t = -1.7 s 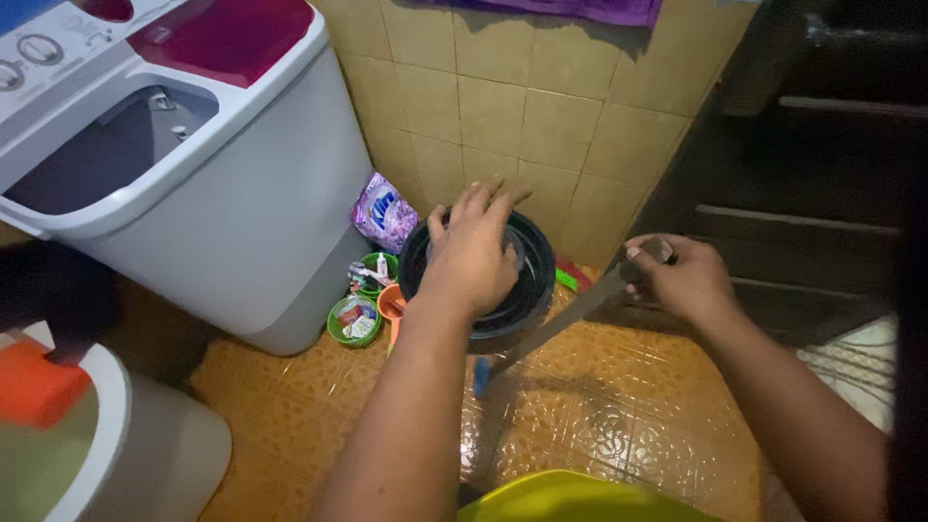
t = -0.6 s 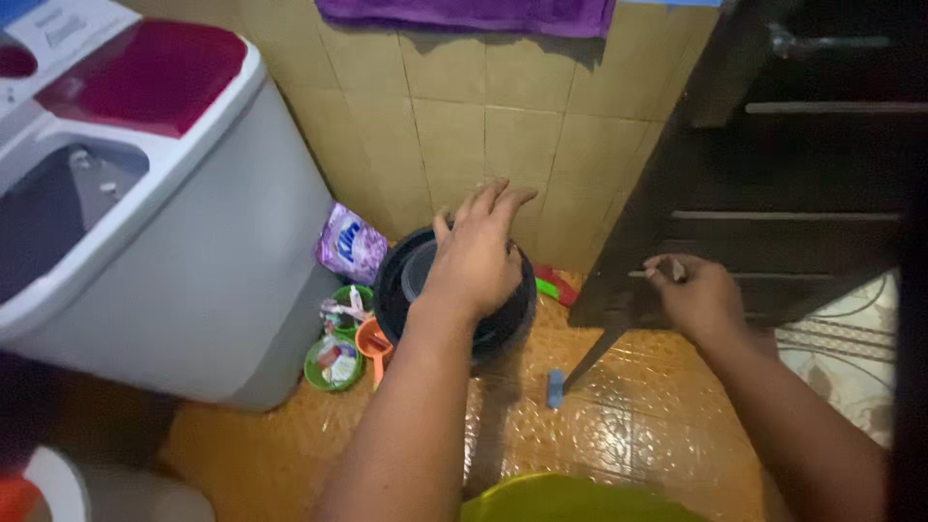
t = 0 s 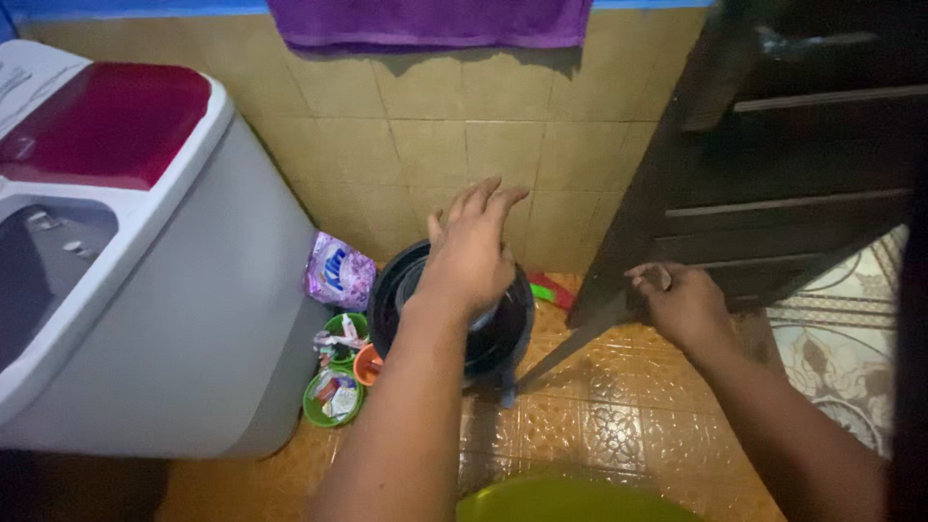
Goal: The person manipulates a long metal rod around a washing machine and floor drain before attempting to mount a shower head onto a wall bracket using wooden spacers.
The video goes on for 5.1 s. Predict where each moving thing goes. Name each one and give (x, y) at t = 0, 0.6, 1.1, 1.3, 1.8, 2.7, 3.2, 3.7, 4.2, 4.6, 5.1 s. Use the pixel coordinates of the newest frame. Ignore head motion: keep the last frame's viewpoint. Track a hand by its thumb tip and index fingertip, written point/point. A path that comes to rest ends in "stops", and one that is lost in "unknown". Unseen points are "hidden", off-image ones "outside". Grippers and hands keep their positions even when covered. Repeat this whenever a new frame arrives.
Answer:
long-handled scrub brush with blue head: (584, 335) (672, 348) (671, 348) (641, 352) (601, 329) (693, 339) (653, 308) (642, 283) (694, 308) (731, 332) (688, 320)
left hand: (495, 256)/(518, 190) (554, 269)/(568, 200) (561, 264)/(580, 197) (544, 267)/(566, 193) (526, 257)/(546, 191) (571, 247)/(587, 184) (565, 217)/(592, 152) (582, 215)/(600, 156) (610, 221)/(644, 159) (622, 226)/(656, 165) (629, 215)/(665, 151)
right hand: (639, 284)/(634, 277) (697, 283)/(708, 281) (699, 291)/(700, 284) (685, 293)/(680, 291) (667, 282)/(658, 279) (721, 272)/(724, 270) (708, 247)/(714, 244) (719, 238)/(713, 237) (760, 241)/(757, 240) (758, 260)/(760, 259) (751, 271)/(750, 270)

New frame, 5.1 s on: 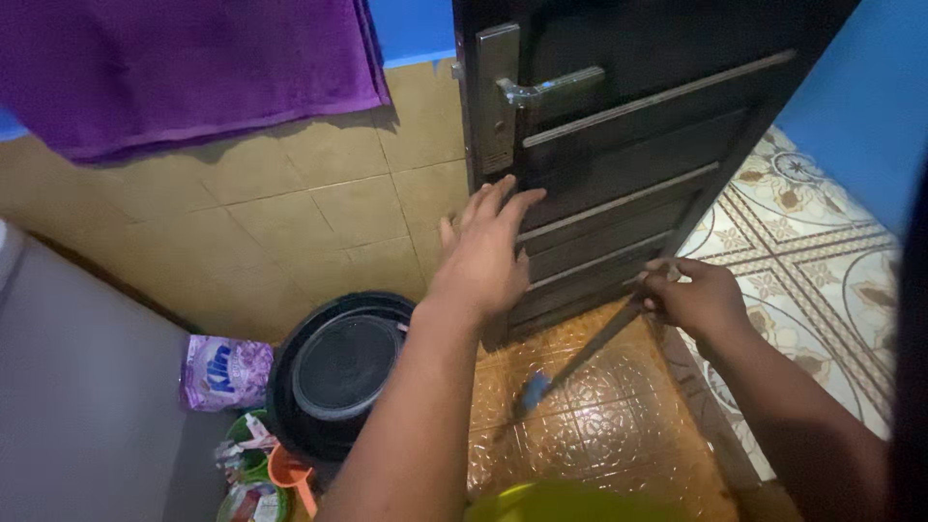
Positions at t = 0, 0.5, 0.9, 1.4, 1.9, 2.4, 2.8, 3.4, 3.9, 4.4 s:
long-handled scrub brush with blue head: (603, 336) (600, 322) (658, 347) (661, 367) (594, 351) (596, 348) (640, 369) (617, 363) (579, 336) (630, 352)
left hand: (517, 261)/(535, 189) (563, 239)/(563, 176) (543, 254)/(567, 192) (533, 266)/(564, 204) (522, 254)/(543, 189) (513, 255)/(536, 191) (525, 254)/(548, 195) (518, 254)/(543, 192) (517, 251)/(538, 191) (525, 256)/(545, 197)
right hand: (646, 277)/(645, 274) (676, 265)/(669, 261) (701, 281)/(696, 274) (681, 310)/(683, 304) (651, 309)/(647, 306) (644, 304)/(649, 304) (662, 316)/(665, 308) (656, 306)/(659, 308) (647, 291)/(647, 288) (668, 291)/(669, 296)

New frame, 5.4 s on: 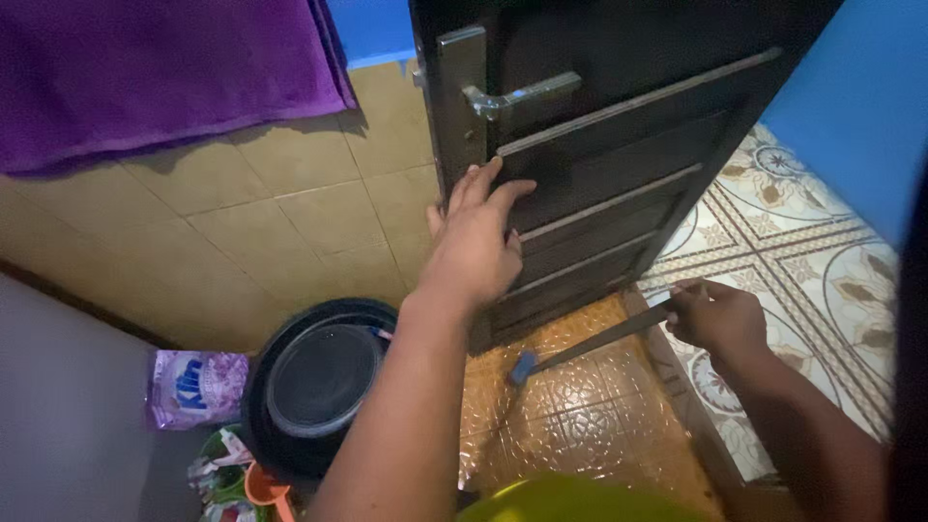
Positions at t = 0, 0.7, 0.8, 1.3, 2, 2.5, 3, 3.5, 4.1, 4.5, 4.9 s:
long-handled scrub brush with blue head: (605, 336) (582, 321) (584, 325) (549, 333) (496, 340) (498, 340) (543, 297) (557, 312) (587, 319) (585, 317) (581, 330)
left hand: (509, 242)/(528, 181) (545, 270)/(536, 202) (555, 276)/(547, 207) (567, 306)/(562, 267) (519, 312)/(519, 276) (530, 323)/(535, 274) (551, 294)/(542, 255) (577, 289)/(567, 252) (468, 288)/(474, 235) (456, 287)/(463, 239) (460, 297)/(459, 246)
right hand: (675, 291)/(672, 297) (606, 250)/(609, 243) (605, 253)/(606, 250) (564, 271)/(563, 268) (523, 279)/(530, 274) (525, 284)/(531, 276) (544, 260)/(550, 256) (583, 253)/(585, 252) (631, 244)/(634, 256) (640, 251)/(642, 256) (642, 271)/(645, 276)

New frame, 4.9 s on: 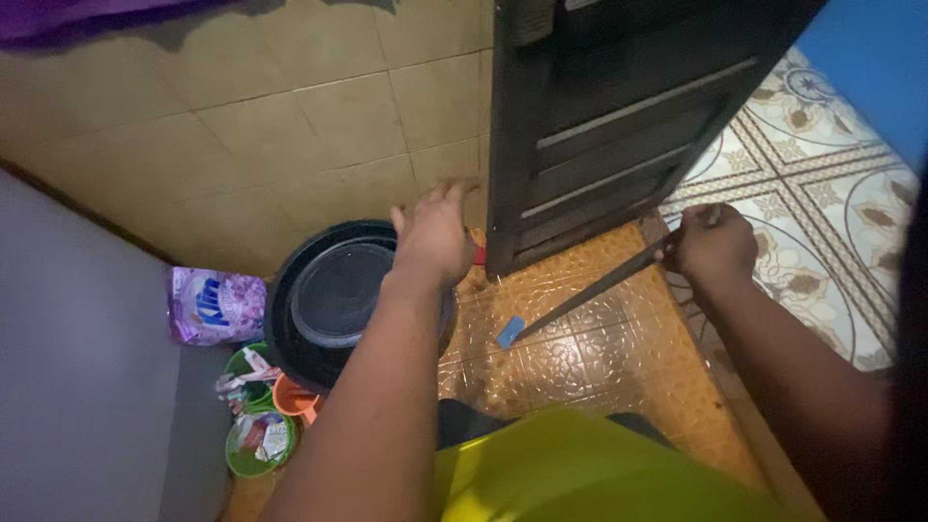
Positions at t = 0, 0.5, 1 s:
long-handled scrub brush with blue head: (606, 281) (621, 281) (648, 297)
left hand: (467, 246)/(465, 183) (468, 243)/(479, 181) (490, 244)/(511, 182)
right hand: (687, 212)/(687, 218) (707, 250)/(710, 247) (705, 267)/(706, 272)

